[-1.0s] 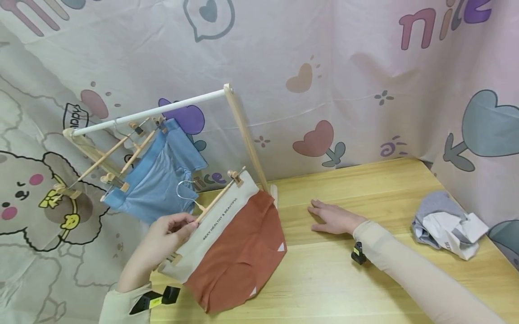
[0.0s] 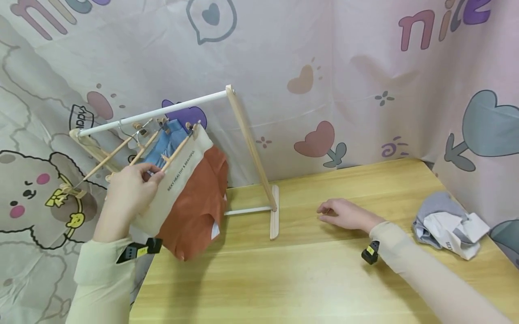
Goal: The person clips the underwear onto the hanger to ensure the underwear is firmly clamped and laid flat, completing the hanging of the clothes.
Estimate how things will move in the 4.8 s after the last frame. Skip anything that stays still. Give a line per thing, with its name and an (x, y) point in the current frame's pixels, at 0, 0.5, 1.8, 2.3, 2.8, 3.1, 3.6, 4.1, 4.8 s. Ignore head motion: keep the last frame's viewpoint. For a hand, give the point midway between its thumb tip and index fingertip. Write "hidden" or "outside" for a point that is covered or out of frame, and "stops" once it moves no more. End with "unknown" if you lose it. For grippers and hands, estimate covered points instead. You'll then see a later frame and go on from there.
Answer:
rust-orange underwear on wooden clip hanger: (185, 194) (178, 177) stops
left hand: (156, 174) (143, 152) (145, 156) (150, 154) (146, 157) (144, 161) (138, 170) (136, 172) (125, 166)
right hand: (315, 218) (323, 219) (326, 223) (326, 224) (327, 225) stops

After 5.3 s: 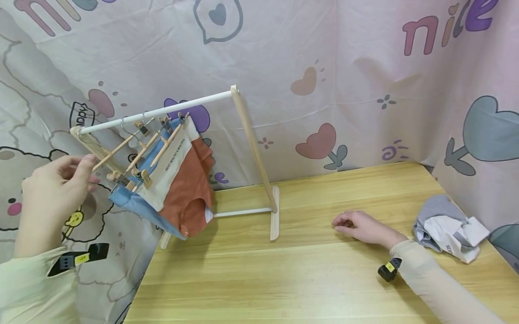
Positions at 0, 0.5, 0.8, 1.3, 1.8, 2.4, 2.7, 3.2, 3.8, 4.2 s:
wooden clip hanger: (107, 157) (104, 159) (103, 160) (103, 161) (110, 156) (119, 150) (120, 151) stops
left hand: (80, 160) (65, 175) (60, 179) (60, 181) (75, 176) (88, 174) (95, 179) (103, 175) (104, 173) (103, 171)

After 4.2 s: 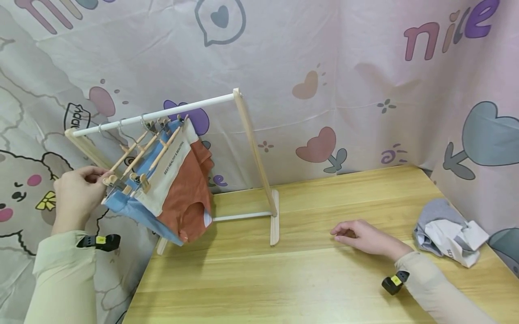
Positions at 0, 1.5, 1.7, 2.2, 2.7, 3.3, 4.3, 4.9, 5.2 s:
wooden clip hanger: (123, 157) (114, 154) (107, 157) (102, 172) (117, 220) (138, 257) (168, 272) (230, 256) (266, 243)
left hand: (100, 174) (90, 173) (81, 177) (75, 197) (98, 232) (108, 274) (133, 290) (204, 268) (239, 260)

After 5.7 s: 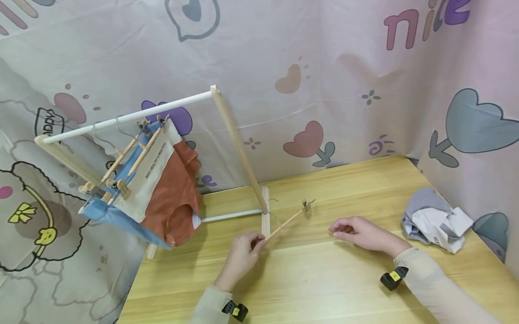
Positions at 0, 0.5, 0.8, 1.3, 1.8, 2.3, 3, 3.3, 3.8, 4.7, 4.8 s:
wooden clip hanger: (281, 228) (292, 216) (296, 213) (296, 213) (299, 216) (297, 217) stops
gray underwear with white waistband: (435, 221) (435, 221) (435, 221) (435, 221) (435, 221) (435, 221) (435, 221) (435, 221) (435, 221) (422, 218) (422, 218)
left hand: (261, 245) (278, 236) (281, 235) (285, 236) (292, 241) (293, 242) (298, 240) (298, 242) (297, 250) (300, 259) (300, 260)
right hand: (328, 236) (329, 235) (329, 235) (329, 234) (329, 234) (327, 234) (327, 234) (333, 231) (360, 217) (415, 222) (415, 223)

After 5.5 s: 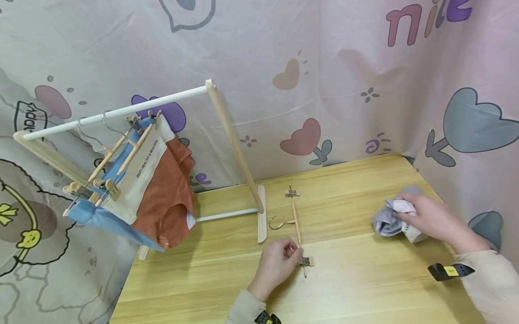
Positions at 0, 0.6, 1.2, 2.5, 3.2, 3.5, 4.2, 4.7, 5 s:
gray underwear with white waistband: (399, 217) (358, 221) (346, 219) (333, 216) (346, 212) (348, 208) (357, 212) (355, 224) (355, 223)
left hand: (297, 256) (317, 256) (320, 266) (318, 249) (310, 221) (299, 201) (295, 212) (303, 228) (306, 239)
right hand: (392, 210) (339, 212) (320, 210) (332, 210) (363, 221) (383, 198) (401, 213) (395, 241) (398, 243)

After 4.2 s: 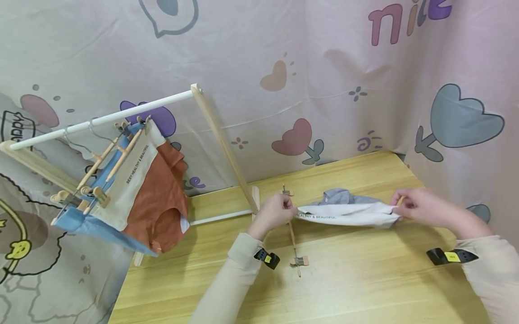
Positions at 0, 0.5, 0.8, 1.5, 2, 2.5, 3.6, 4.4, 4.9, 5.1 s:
gray underwear with white waistband: (345, 211) (345, 222) (344, 222) (372, 214) (340, 214) (338, 216) (337, 219) (333, 215) (329, 220) (327, 222)
left hand: (288, 213) (296, 228) (300, 239) (302, 229) (290, 225) (292, 233) (303, 247) (302, 240) (304, 250) (305, 250)
right hand: (391, 210) (387, 238) (390, 240) (406, 180) (349, 181) (360, 217) (340, 182) (333, 170) (324, 184) (308, 192)

